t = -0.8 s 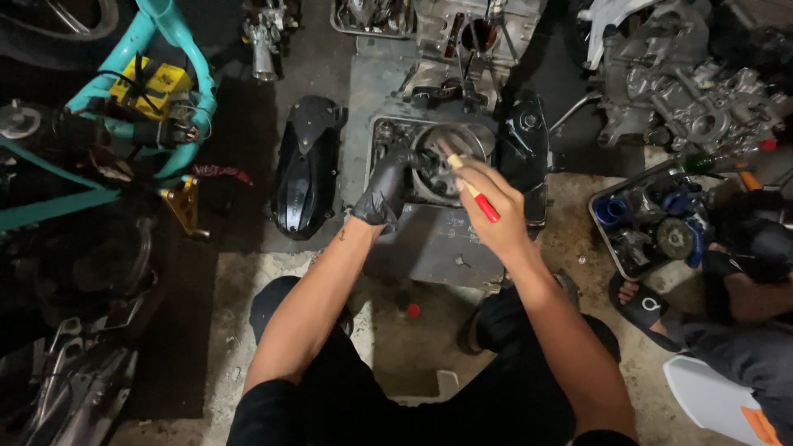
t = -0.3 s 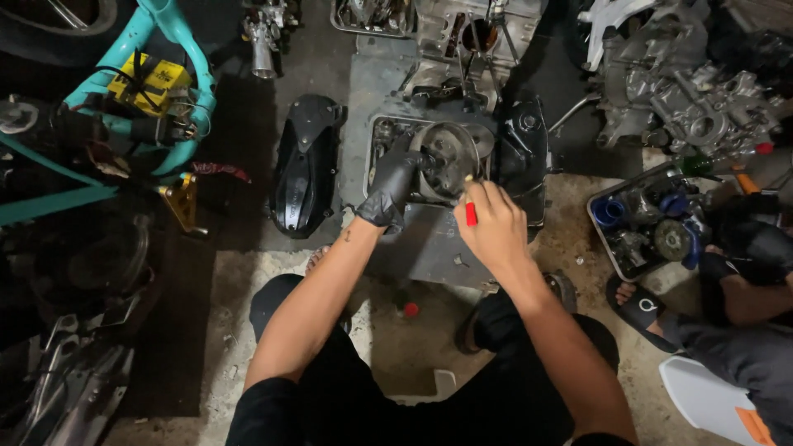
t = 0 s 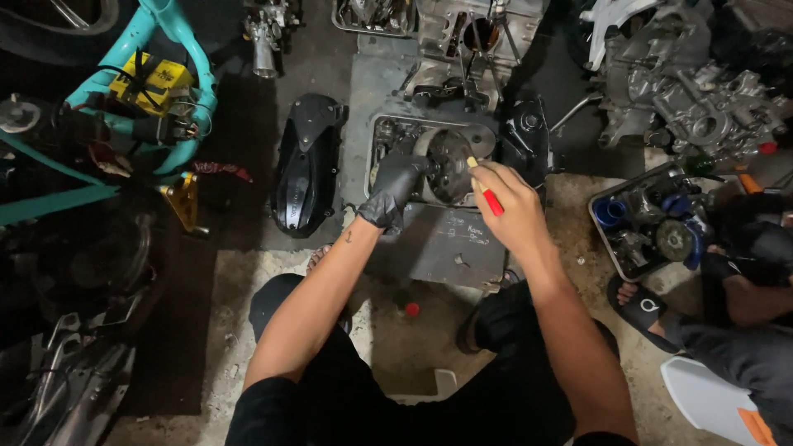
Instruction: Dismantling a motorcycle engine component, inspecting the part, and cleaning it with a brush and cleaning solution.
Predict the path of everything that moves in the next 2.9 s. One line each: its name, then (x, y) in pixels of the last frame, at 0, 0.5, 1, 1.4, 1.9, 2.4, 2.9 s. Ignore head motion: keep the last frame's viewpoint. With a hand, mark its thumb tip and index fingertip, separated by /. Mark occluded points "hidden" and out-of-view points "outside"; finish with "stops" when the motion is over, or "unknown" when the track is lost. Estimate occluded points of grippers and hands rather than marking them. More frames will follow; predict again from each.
paintbrush with red-tipped wooden handle: (480, 178) (474, 190) (472, 193) (492, 179) (482, 182) stops
left hand: (440, 162)/(428, 133) (437, 162)/(428, 132) (430, 166)/(430, 133) (427, 166)/(430, 121) (423, 174)/(426, 149) (420, 161)/(427, 161) (420, 160)/(422, 120)
right hand: (477, 183)/(469, 173) (471, 203)/(466, 194) (468, 201)/(464, 190) (483, 182)/(481, 172) (484, 178)/(476, 172) (474, 193)/(471, 185) (477, 191)/(473, 182)

